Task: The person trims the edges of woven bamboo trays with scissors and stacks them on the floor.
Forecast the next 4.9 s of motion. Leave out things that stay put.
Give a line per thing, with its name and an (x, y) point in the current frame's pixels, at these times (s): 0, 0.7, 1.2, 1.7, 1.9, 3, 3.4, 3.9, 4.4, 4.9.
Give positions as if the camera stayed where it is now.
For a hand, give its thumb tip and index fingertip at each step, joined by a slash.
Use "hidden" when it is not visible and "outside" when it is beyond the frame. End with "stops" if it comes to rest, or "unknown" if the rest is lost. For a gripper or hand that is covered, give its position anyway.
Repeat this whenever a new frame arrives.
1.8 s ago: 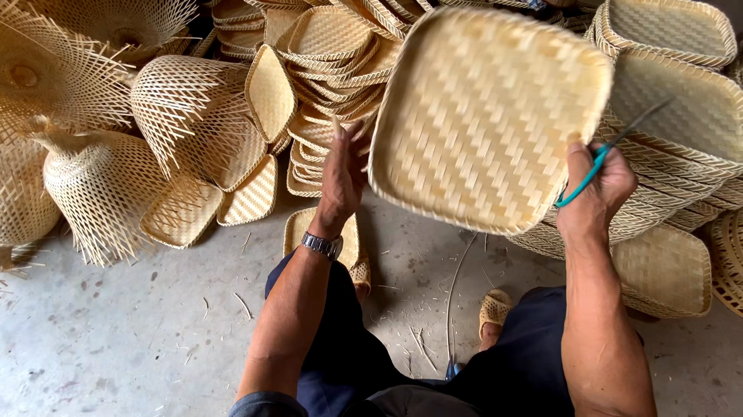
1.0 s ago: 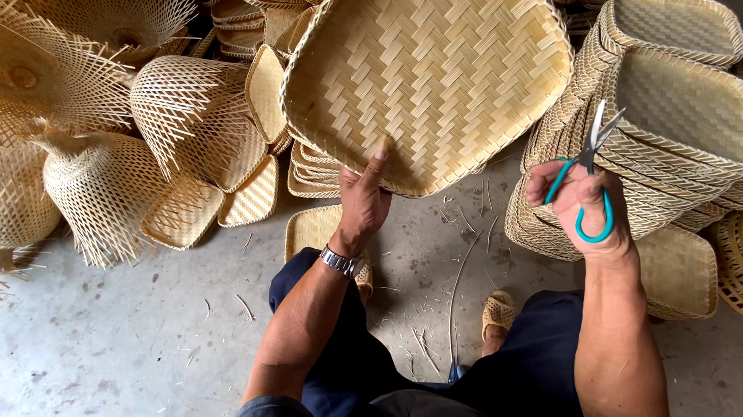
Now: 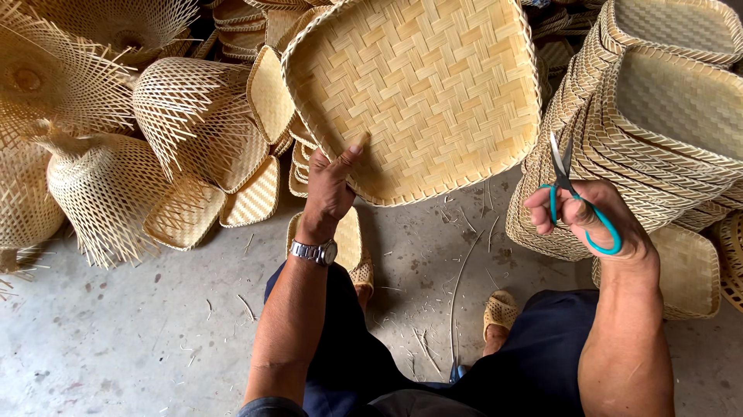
square woven bamboo tray: (412, 93) (427, 98) (440, 100) (434, 101) (429, 101) (485, 146) (466, 112) (436, 100) (448, 106) (436, 104)
teal-handled scissors: (563, 183) (551, 182) (551, 180) (556, 180) (556, 183) (608, 161) (580, 169) (545, 176) (486, 218) (618, 160)
left hand: (355, 148)/(358, 134) (373, 154)/(373, 143) (374, 161)/(375, 150) (371, 161)/(374, 152) (368, 159)/(371, 149) (375, 161)/(392, 146) (411, 184)/(421, 175) (389, 168)/(391, 155) (396, 172)/(397, 156) (381, 166)/(383, 148)
right hand: (578, 207)/(535, 205) (544, 192)/(526, 196) (549, 187)/(528, 197) (556, 191)/(536, 199) (548, 194)/(539, 203) (574, 162)/(575, 168) (549, 163)/(548, 173) (521, 179)/(530, 198) (472, 238)/(489, 230) (589, 161)/(586, 157)

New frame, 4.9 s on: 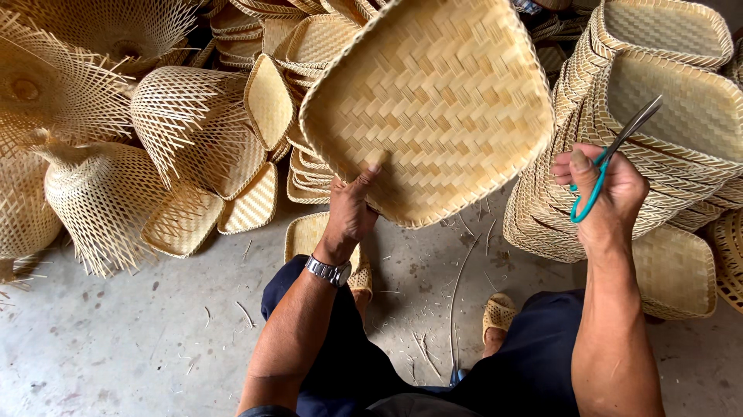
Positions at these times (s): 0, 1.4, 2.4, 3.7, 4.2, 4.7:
square woven bamboo tray: (427, 107) (495, 99) (511, 94) (486, 111) (439, 107) (438, 107)
teal-handled scissors: (606, 156) (597, 162) (623, 184) (600, 152) (451, 216) (446, 216)
left hand: (375, 168)/(377, 150) (365, 150)/(382, 132) (405, 160)/(390, 122) (391, 149)/(399, 142) (383, 149)/(384, 132) (385, 148)/(390, 140)
right hand: (577, 158)/(575, 154) (564, 158)/(566, 165) (603, 159)/(591, 166) (568, 155)/(578, 157) (446, 243)/(477, 218) (447, 235)/(473, 221)

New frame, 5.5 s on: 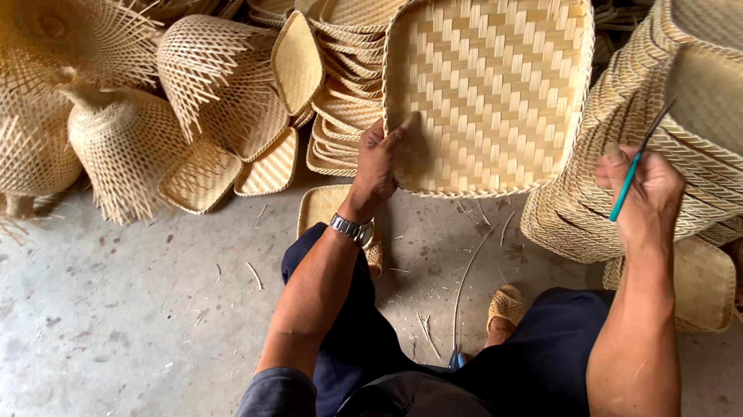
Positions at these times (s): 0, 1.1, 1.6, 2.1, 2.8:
square woven bamboo tray: (488, 95) (499, 105) (498, 103) (521, 108) (460, 123)
teal-handled scissors: (639, 156) (656, 154) (634, 149) (666, 150) (545, 172)
left hand: (405, 124)/(412, 112) (458, 158)/(459, 145) (397, 116)/(409, 100) (415, 129)/(434, 104) (468, 172)/(466, 132)
right hand: (605, 152)/(609, 159) (632, 154)/(616, 158) (600, 164)/(600, 156) (629, 151)/(634, 151) (525, 173)/(542, 168)

